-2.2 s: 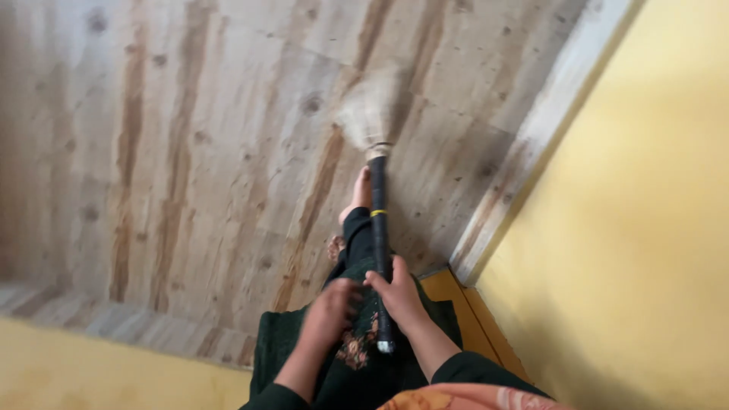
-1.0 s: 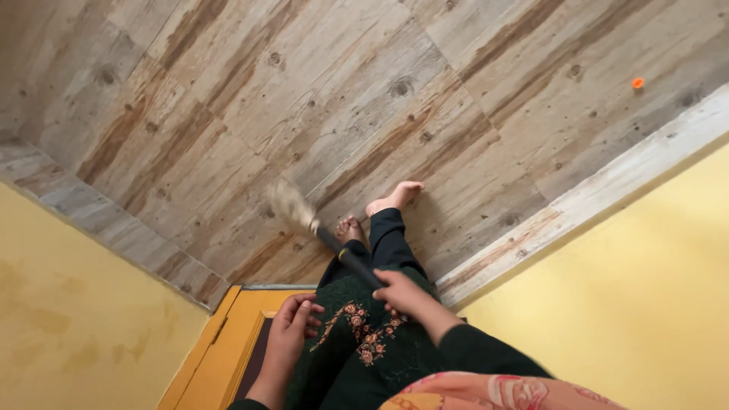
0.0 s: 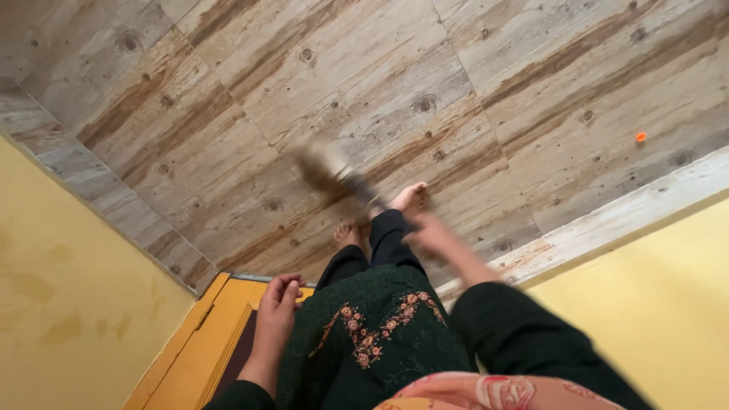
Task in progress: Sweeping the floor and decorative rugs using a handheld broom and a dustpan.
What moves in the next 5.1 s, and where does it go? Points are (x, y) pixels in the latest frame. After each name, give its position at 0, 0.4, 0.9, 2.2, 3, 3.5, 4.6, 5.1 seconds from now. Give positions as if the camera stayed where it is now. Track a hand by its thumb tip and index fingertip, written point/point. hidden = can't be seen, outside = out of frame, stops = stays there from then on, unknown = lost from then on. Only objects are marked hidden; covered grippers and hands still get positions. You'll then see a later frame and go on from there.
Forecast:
grass broom with black handle: (362, 191) (548, 10) outside outside outside outside hidden outside
left hand: (293, 284)/(298, 279) (277, 250)/(271, 243) (128, 109)/(124, 100) outside outside outside outside outside
right hand: (406, 239)/(408, 217) (539, 121)/(540, 125) outside outside outside outside unknown

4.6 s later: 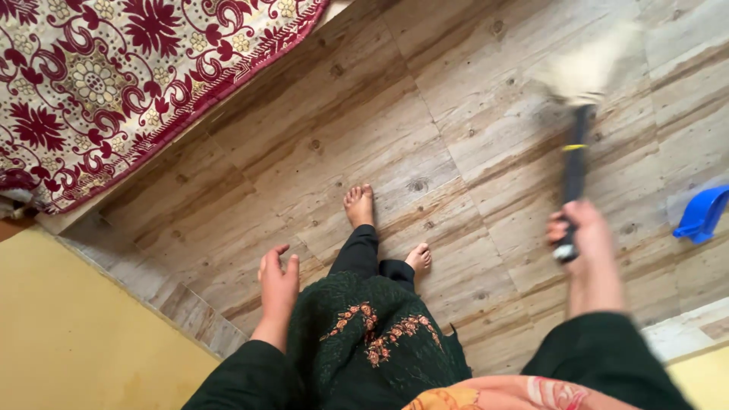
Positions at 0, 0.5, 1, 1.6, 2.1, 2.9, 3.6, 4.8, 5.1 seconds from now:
grass broom with black handle: (579, 125) (309, 164) (459, 99) (680, 60) (420, 186) (477, 93) (447, 78) outside outside
left hand: (293, 258)/(285, 247) (262, 253)/(253, 244) (295, 235)/(285, 224) (343, 211)/(333, 199) (382, 177)/(373, 164) (418, 73)/(410, 57) (442, 2)/outside outside outside
right hand: (560, 207)/(561, 210) (357, 211)/(357, 202) (489, 195)/(489, 189) (631, 139)/(632, 143) (466, 243)/(467, 220) (519, 164)/(514, 145) (491, 152)/(487, 133) outside (727, 48)/(714, 41)

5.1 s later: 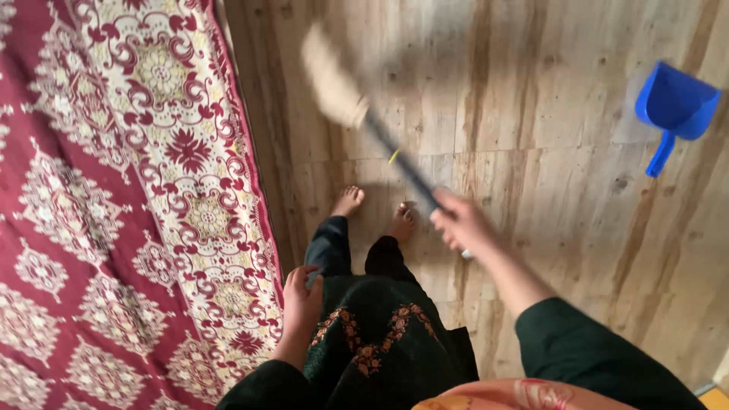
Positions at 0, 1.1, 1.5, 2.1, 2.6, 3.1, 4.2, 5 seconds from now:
grass broom with black handle: (379, 133) (416, 328) (390, 140) (419, 326) (515, 178) (477, 276) (538, 137) (476, 197)
left hand: (319, 277)/(314, 267) (284, 229)/(284, 217) (283, 205)/(283, 194) (288, 194)/(286, 183) (331, 211)/(331, 198) (369, 231)/(366, 218) (387, 168)/(385, 157) (398, 168)/(394, 157)
right hand: (437, 213)/(435, 192) (388, 343)/(384, 342) (349, 202)/(359, 191) (391, 325)/(386, 326) (441, 256)/(460, 243) (438, 292)/(440, 289) (482, 198)/(497, 190) (430, 225)/(433, 227)

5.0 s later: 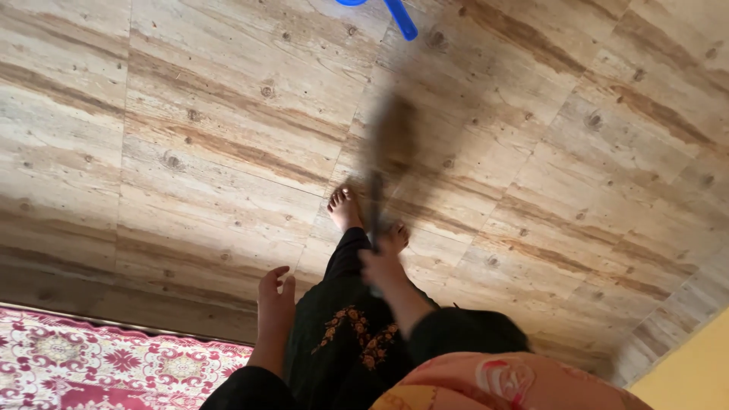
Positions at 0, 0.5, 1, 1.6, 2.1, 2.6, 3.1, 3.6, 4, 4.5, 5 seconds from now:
grass broom with black handle: (376, 186) (454, 128) (623, 177) (604, 192) (558, 132) outside (554, 145) (500, 15) (634, 85) outside outside
blue plastic dustpan: (382, 6) (382, 6) (382, 6) outside (313, 133) (324, 128) stops
left hand: (292, 278)/(287, 270) (305, 244)/(298, 234) (387, 114)/(374, 101) (376, 66)/(355, 68) (362, 205)/(350, 205) (367, 174)/(351, 175) (371, 199)/(358, 198) (376, 187)/(362, 185) (386, 161)/(370, 159) (370, 141)/(355, 140) (407, 129)/(389, 131)
right hand: (368, 252)/(380, 238) (468, 260)/(483, 231) (625, 227)/(620, 229) (606, 274)/(612, 261) (567, 211)/(570, 197) (443, 109)/(432, 82) (546, 184)/(543, 183) (539, 143)/(535, 120) (620, 117)/(618, 120) (584, 71)/(587, 47) outside

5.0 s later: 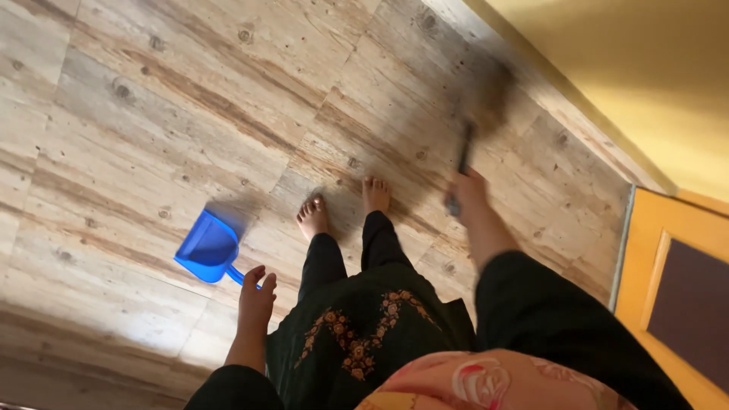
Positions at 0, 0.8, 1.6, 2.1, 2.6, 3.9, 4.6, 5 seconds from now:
grass broom with black handle: (469, 133) (474, 144) (475, 173) (166, 62) (331, 177) outside outside outside
left hand: (274, 276)/(264, 269) (276, 270)/(267, 266) (250, 267)/(243, 262) (235, 269)/(230, 266) (247, 276)/(242, 272) (212, 222)/(211, 224) (212, 202)/(211, 207) (216, 187)/(218, 191)
right hand: (455, 176)/(457, 177) (459, 167)/(465, 169) (470, 195)/(472, 197) (252, 154)/(254, 125) (333, 204)/(336, 209) (156, 86)/(156, 78) outside outside

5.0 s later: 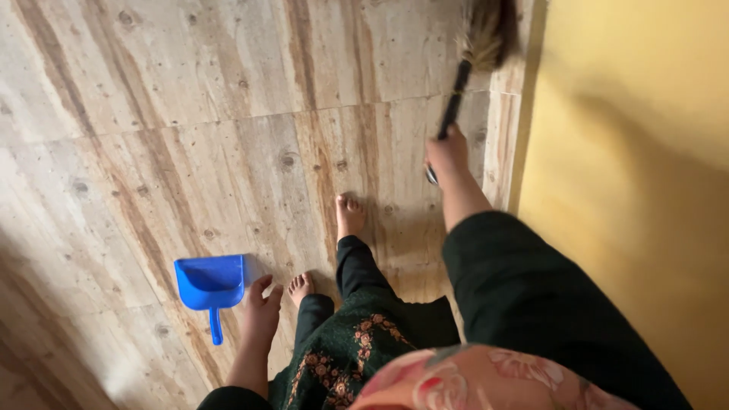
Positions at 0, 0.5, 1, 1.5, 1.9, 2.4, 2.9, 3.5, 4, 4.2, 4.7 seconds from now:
grass broom with black handle: (462, 75) (419, 105) (243, 90) (276, 191) (128, 154) (309, 262) (186, 84) (210, 74) (252, 193) (133, 83) (213, 218)
left hand: (279, 287)/(270, 278) (286, 296)/(276, 287) (293, 309)/(284, 302) (287, 325)/(280, 318) (286, 327)/(279, 321) (303, 328)/(295, 324) (321, 318)/(313, 315) (314, 316)/(307, 312) (285, 323)/(281, 317) (280, 334)/(276, 330) (271, 332)/(270, 327)
right hand: (430, 143)/(436, 134) (406, 207)/(418, 182) (302, 179)/(301, 163) (286, 216)/(293, 223) (234, 250)/(235, 241) (378, 272)/(359, 256) (295, 130)/(283, 112) (294, 105)/(288, 96) (304, 183)/(291, 164) (211, 114)/(212, 100) (260, 212)/(250, 189)

